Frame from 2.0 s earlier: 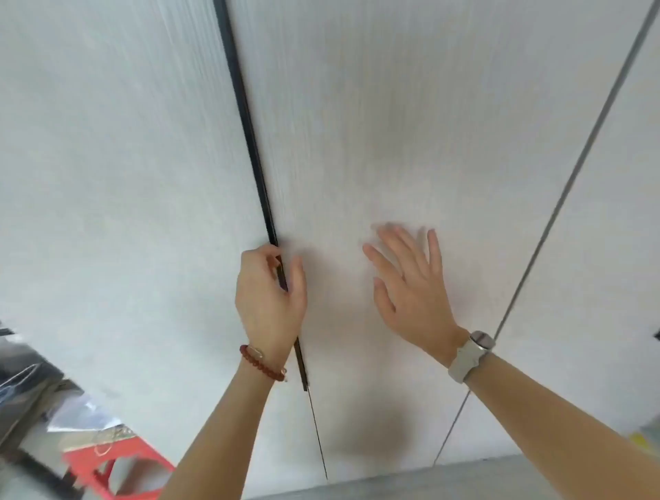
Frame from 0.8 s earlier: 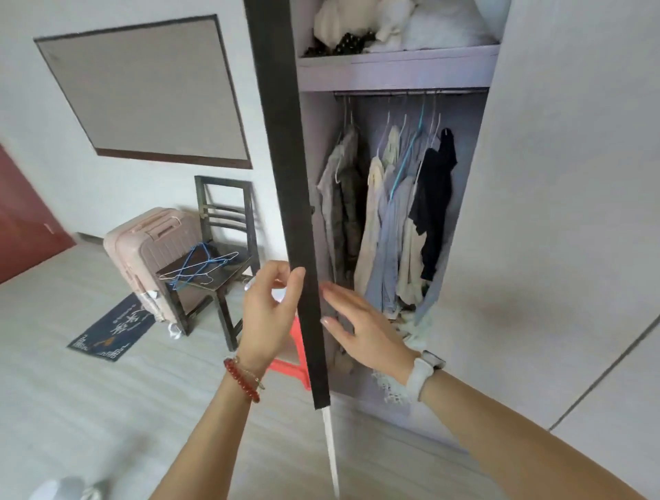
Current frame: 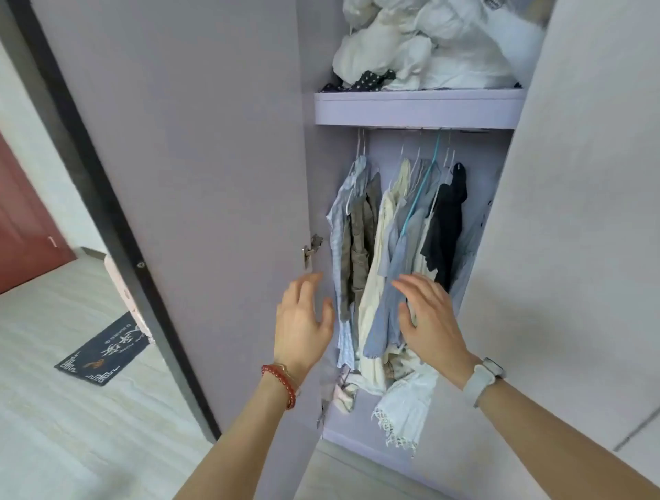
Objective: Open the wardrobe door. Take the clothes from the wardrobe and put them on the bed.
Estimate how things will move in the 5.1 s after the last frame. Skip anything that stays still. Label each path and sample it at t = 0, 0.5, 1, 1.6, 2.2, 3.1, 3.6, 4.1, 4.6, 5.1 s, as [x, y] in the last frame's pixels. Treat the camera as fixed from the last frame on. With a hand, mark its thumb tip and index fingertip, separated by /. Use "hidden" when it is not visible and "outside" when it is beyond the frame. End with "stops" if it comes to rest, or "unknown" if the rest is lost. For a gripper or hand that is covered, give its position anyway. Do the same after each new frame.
plain wardrobe door without handle: [577, 258] outside outside outside outside stops
orange plaid shirt on hanger: hidden hidden hidden [659, 213] [659, 213] [659, 213] [656, 240] outside outside hidden
left hand: [324, 298]/[320, 277] [543, 201]/[517, 164] [554, 261]/[571, 202] outside outside [646, 218]/[649, 203] [609, 215]/[616, 199] [659, 233]/outside outside unknown
right hand: [404, 302]/[395, 284] [546, 239]/[570, 194] [538, 304]/[591, 266] outside outside outside outside outside outside unknown

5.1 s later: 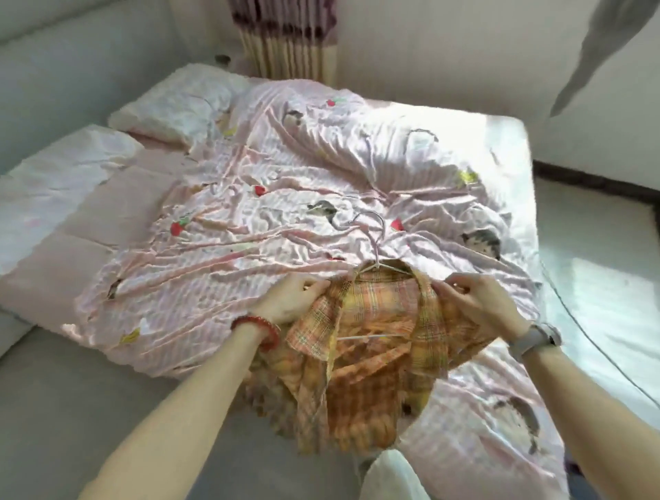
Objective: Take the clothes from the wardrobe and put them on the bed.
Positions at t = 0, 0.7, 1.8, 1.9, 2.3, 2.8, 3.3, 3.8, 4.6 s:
orange plaid shirt on hanger: [366, 361] [431, 304] [416, 326] stops
blue and white crochet top on hanger: outside outside outside outside outside outside hidden outside [211, 378]
left hand: [330, 279]/[321, 305] [426, 231]/[419, 219] outside outside unknown
right hand: [432, 284]/[438, 296] [468, 240]/[478, 228] [37, 390]/[21, 380] outside unknown

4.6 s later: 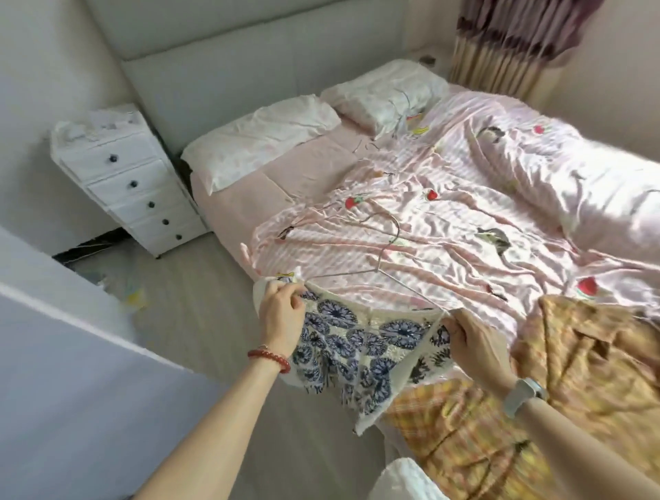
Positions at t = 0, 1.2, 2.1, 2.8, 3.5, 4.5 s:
blue and white crochet top on hanger: [356, 350] [446, 314] [445, 285] stops
left hand: [292, 298]/[303, 289] [447, 290]/[438, 272] [28, 498]/[6, 476] unknown
right hand: [451, 319]/[449, 328] [528, 273]/[536, 266] [139, 397]/[117, 382] unknown

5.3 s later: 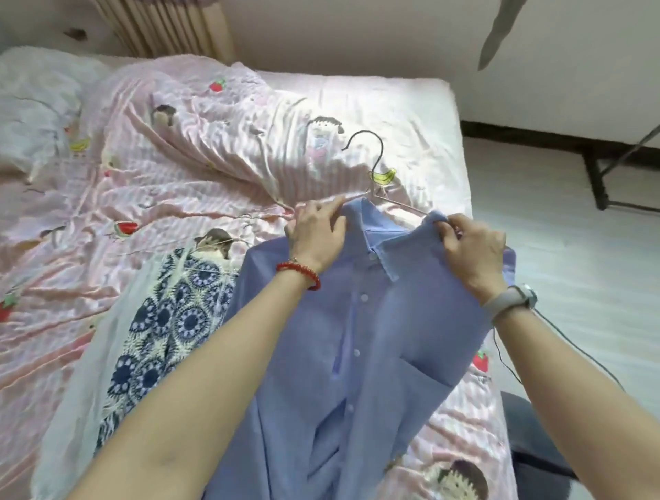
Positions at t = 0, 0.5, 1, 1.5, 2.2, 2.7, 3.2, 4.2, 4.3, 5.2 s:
light blue collared shirt on hanger: [356, 350] [347, 363] [393, 332] stops
left hand: [340, 216]/[342, 196] [314, 324]/[309, 304] [199, 343]/[192, 317] unknown
right hand: [442, 222]/[444, 226] [404, 252]/[408, 243] [263, 311]/[264, 288] outside unknown

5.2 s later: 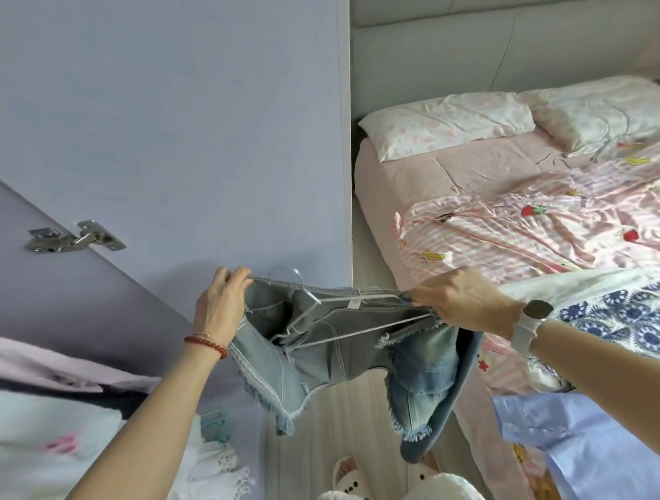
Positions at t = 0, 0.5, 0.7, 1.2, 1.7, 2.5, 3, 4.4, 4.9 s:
frayed denim jacket on hanger: [345, 350] [343, 320] [347, 317] [403, 352] [582, 348] [552, 374] [522, 291] stops
pink printed T-shirt on hanger: [67, 369] [67, 369] [67, 369] [67, 369] [67, 369] [67, 369] [67, 369] [67, 369] [17, 334]
left hand: [247, 282]/[249, 279] [297, 290]/[295, 297] [300, 302]/[292, 305] [401, 287]/[401, 293] outside [644, 334]/[647, 318] [645, 302]/[647, 287] outside outside
right hand: [427, 286]/[415, 298] [428, 272]/[432, 280] [447, 264]/[453, 280] [538, 343]/[533, 343] outside outside outside outside outside

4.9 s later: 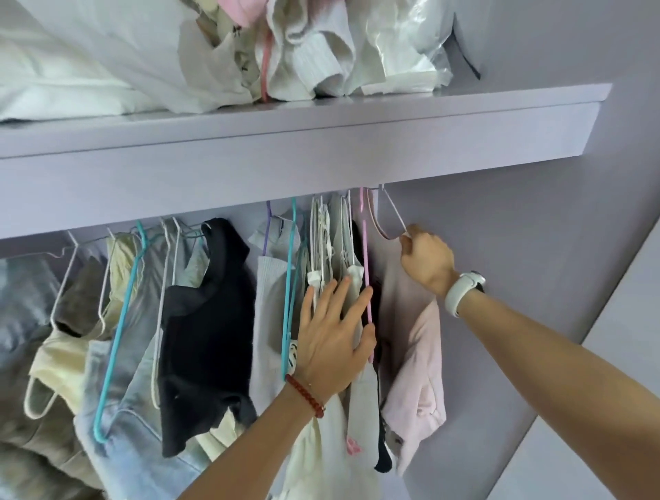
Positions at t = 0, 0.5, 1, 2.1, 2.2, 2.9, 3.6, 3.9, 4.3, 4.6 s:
pink printed T-shirt on hanger: [410, 350] [434, 392] outside hidden hidden hidden hidden hidden hidden hidden
left hand: [367, 322]/[366, 290] [367, 327]/[372, 301] outside unknown
right hand: [406, 237]/[408, 238] [483, 363]/[481, 368] unknown

